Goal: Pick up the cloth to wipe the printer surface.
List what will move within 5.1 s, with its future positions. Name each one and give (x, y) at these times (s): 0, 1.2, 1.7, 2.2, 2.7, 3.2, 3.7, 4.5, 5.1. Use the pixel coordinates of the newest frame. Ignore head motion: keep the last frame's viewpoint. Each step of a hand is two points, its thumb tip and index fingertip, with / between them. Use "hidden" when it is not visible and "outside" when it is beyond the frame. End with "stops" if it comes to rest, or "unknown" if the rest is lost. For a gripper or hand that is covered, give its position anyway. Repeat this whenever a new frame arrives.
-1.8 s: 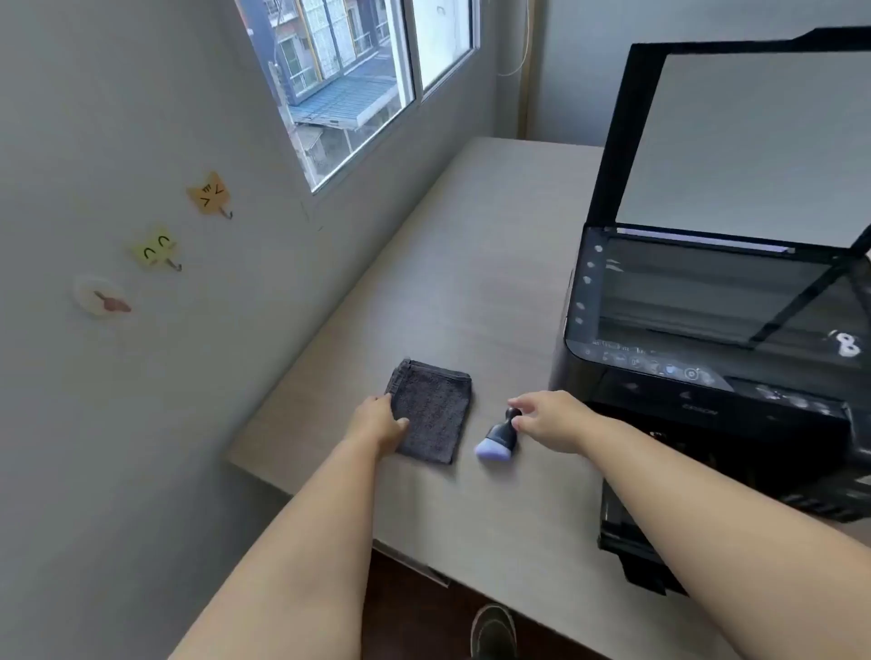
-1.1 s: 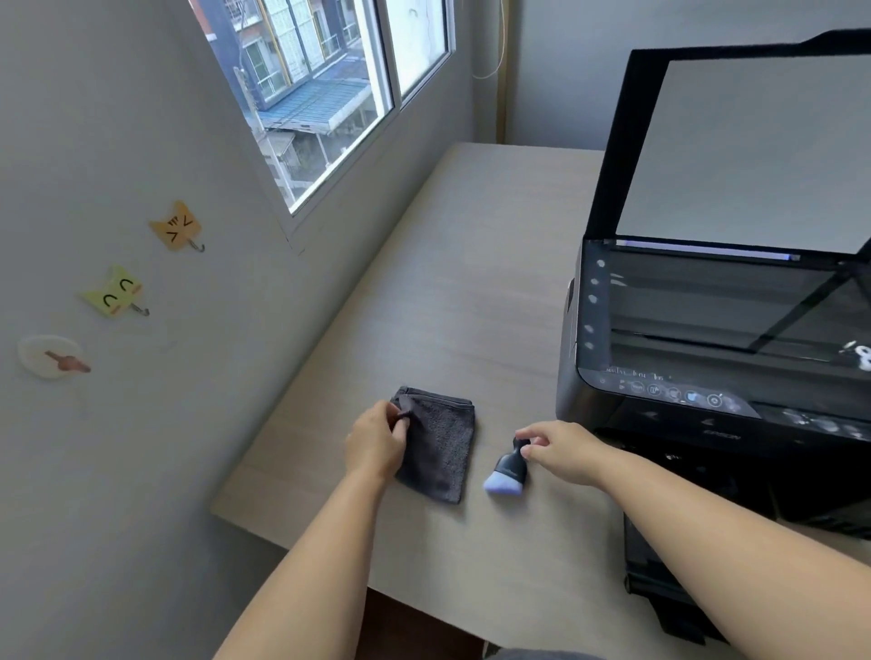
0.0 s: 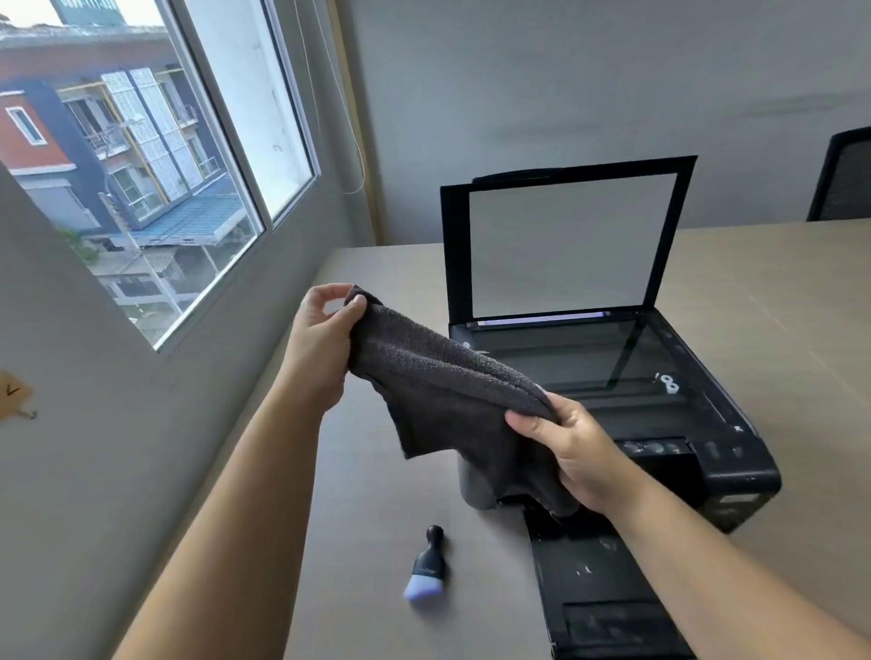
dark gray cloth: (456, 401) (540, 442) (563, 439) (597, 435) (588, 432) (523, 435) (480, 440) (550, 448) (555, 434)
left hand: (364, 298)/(358, 292) (444, 437)/(455, 407) (452, 439)/(458, 411) (451, 441)/(457, 414) (451, 440)/(455, 413) (452, 439)/(453, 411) (455, 438)/(453, 410) (453, 455)/(449, 411) (458, 447)/(450, 410)
right hand: (503, 417)/(489, 397) (548, 463)/(552, 464) (577, 456)/(577, 456) (613, 443)/(608, 442) (601, 431)/(596, 434) (533, 434)/(525, 435) (487, 434)/(483, 436) (563, 467)/(563, 464) (563, 454)/(564, 458)

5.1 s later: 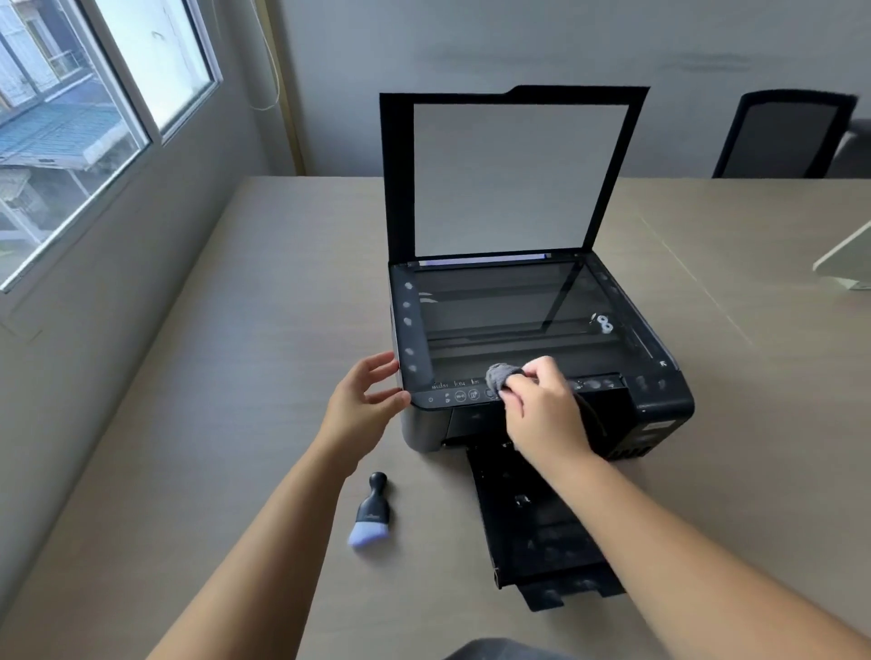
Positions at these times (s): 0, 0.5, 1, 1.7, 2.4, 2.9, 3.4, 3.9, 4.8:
dark gray cloth: (502, 377) (414, 371) (411, 373) (424, 339) (428, 321) (423, 316) (423, 314) (423, 312) (495, 341)
left hand: (406, 394)/(397, 355) (399, 396)/(387, 345) (406, 386)/(386, 342) (398, 366)/(398, 330) (398, 356)/(393, 317) (398, 355)/(392, 318) stops
right hand: (511, 396)/(512, 399) (420, 367)/(418, 380) (417, 364)/(422, 376) (411, 310)/(408, 318) (413, 301)/(417, 308) (411, 286)/(409, 295) (418, 289)/(414, 292) (412, 279)/(408, 289) (417, 338)/(415, 346)

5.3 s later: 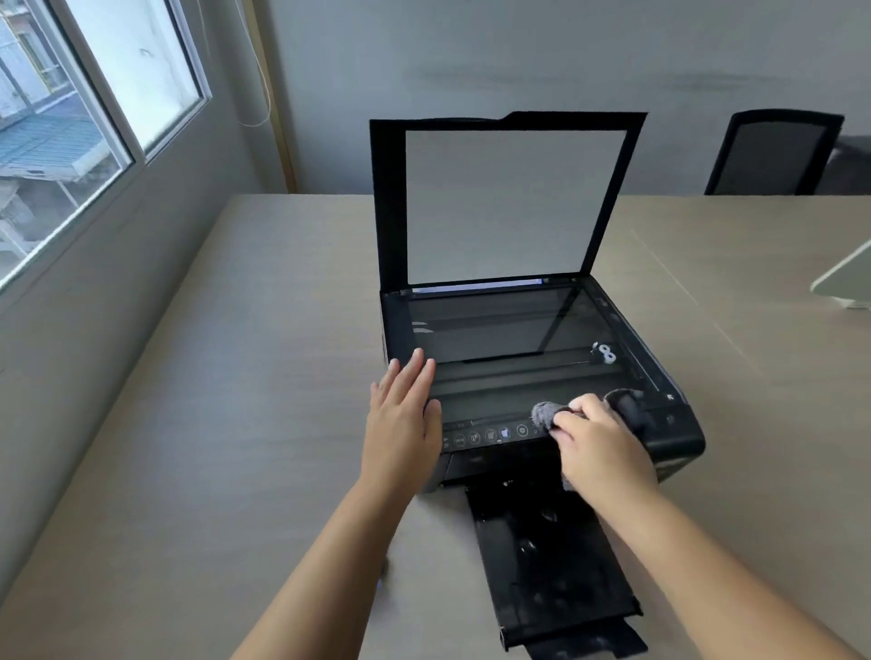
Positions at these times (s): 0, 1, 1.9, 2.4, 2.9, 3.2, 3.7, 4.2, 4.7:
dark gray cloth: (548, 415) (579, 415) (590, 435) (596, 472) (593, 464) (596, 464) (527, 419) (611, 462) (609, 429)
left hand: (429, 402)/(430, 362) (486, 403)/(491, 382) (491, 406)/(489, 384) (492, 406)/(489, 383) (492, 406)/(490, 384) (493, 406)/(491, 384) (480, 404)/(485, 375) stops
right hand: (562, 435)/(563, 441) (598, 426)/(575, 422) (565, 415)/(586, 413) (558, 415)/(545, 410) (575, 414)/(554, 412) (584, 413)/(560, 408) (523, 420)/(516, 416) (636, 414)/(620, 404) (614, 423)/(596, 415)

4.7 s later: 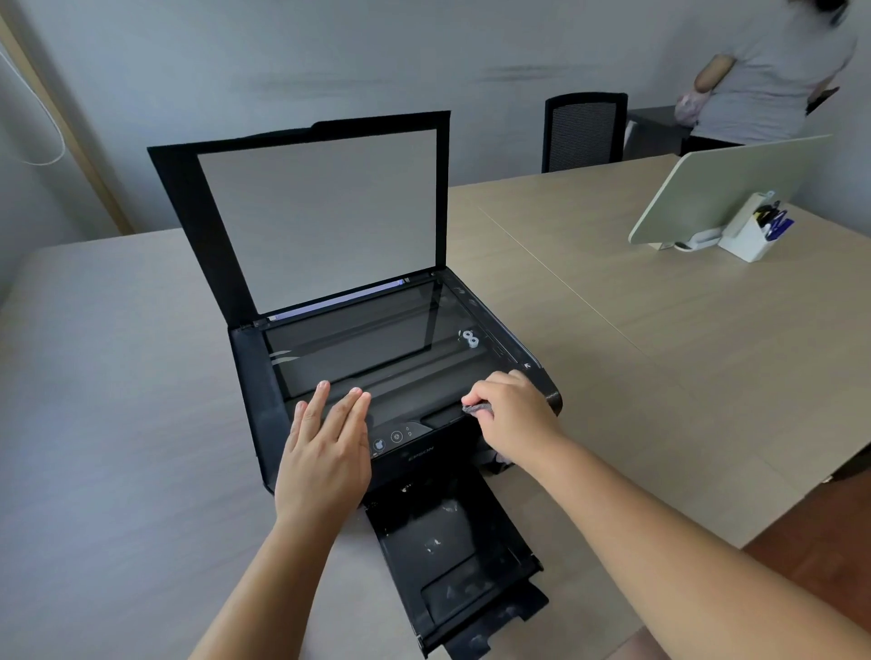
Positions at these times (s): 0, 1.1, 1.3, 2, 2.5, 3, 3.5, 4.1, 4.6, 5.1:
dark gray cloth: (479, 411) (405, 420) (483, 441) (388, 422) (511, 427) (538, 420) (518, 376) (505, 371) (513, 382) (514, 381)
left hand: (356, 424)/(355, 398) (396, 441)/(361, 398) (396, 441)/(361, 398) (393, 442)/(361, 400) (438, 425)/(403, 381) (442, 413)/(408, 372) (441, 413)/(410, 367) (438, 415)/(406, 372) (438, 416)/(406, 375) (441, 409)/(406, 366)
right hand: (482, 404)/(466, 401) (415, 417)/(403, 417) (497, 383)/(482, 374) (394, 410)/(377, 403) (524, 391)/(516, 380) (544, 372)/(534, 363) (519, 372)/(514, 364) (509, 368)/(500, 361) (532, 387)/(507, 379) (528, 382)/(504, 373)

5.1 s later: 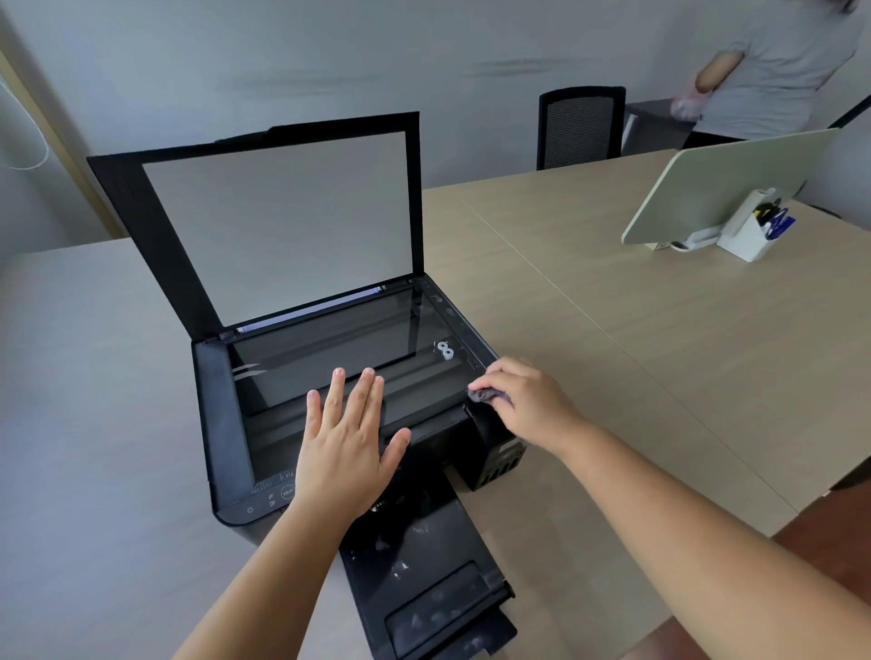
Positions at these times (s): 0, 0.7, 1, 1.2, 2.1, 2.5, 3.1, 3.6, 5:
dark gray cloth: (486, 397) (484, 351) (523, 386) (513, 372) (449, 300) (465, 317) (437, 298) (443, 301) (407, 420)
left hand: (405, 429)/(373, 382) (416, 394)/(373, 359) (393, 379)/(356, 353) (395, 380)/(358, 354) (389, 381)/(354, 353) (390, 382)/(355, 355) (389, 386)/(355, 362) (389, 386)/(356, 364) (319, 504)/(222, 408)
right hand: (501, 398)/(476, 389) (481, 347)/(469, 344) (498, 371)/(486, 371) (476, 343)/(465, 345) (430, 281)/(419, 282) (438, 289)/(428, 290) (429, 279)/(425, 275) (427, 277)/(441, 277) (400, 419)/(391, 427)

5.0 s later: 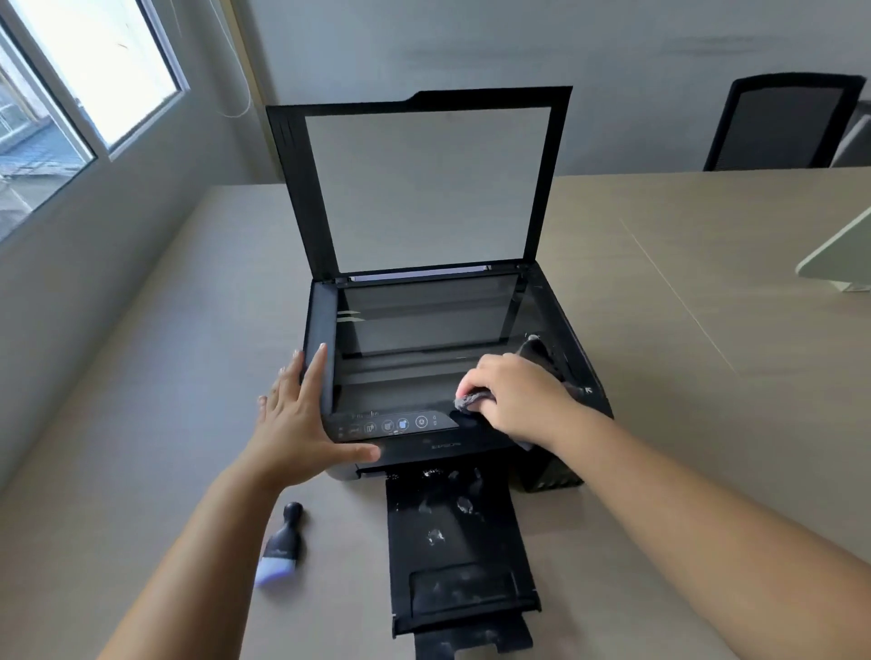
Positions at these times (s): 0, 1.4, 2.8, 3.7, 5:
dark gray cloth: (476, 400) (487, 373) (385, 446) (310, 438) (329, 364)
left hand: (378, 450)/(320, 342) (366, 454)/(301, 347) (340, 447)/(260, 354) (310, 444)/(257, 350) (316, 443)/(312, 372)
right hand: (470, 397)/(459, 402) (470, 404)/(447, 408) (382, 441)/(381, 428) (292, 409)/(294, 398) (330, 351)/(308, 339)

